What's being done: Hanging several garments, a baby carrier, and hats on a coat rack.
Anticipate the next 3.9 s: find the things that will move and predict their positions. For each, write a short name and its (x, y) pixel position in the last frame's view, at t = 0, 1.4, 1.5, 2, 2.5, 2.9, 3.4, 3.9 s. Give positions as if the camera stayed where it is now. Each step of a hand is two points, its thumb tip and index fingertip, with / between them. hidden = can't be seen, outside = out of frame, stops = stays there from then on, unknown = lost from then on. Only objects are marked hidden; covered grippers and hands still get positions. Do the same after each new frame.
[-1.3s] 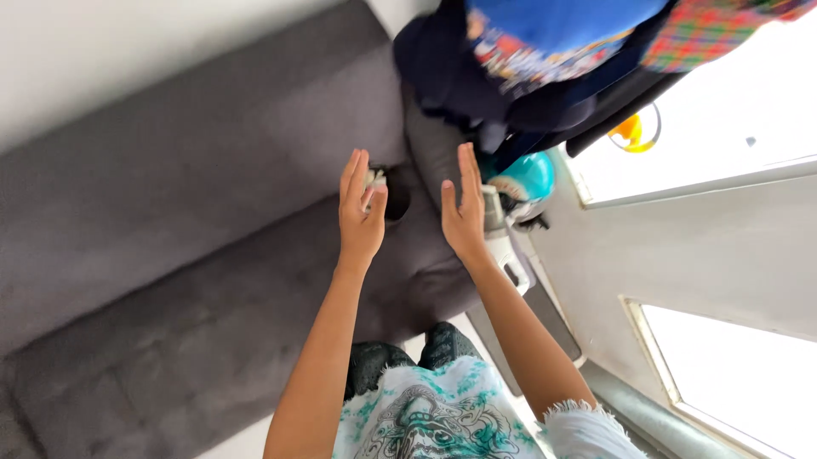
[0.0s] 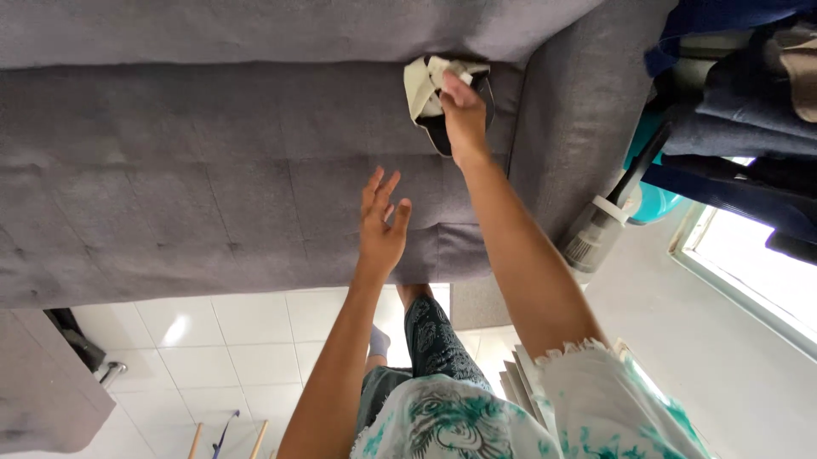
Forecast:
cream baseball cap with tan brim: (440, 102) outside outside outside hidden hidden hidden hidden
left hand: (408, 198)/(398, 172) outside outside unknown
right hand: (443, 96)/(445, 74) outside outside unknown

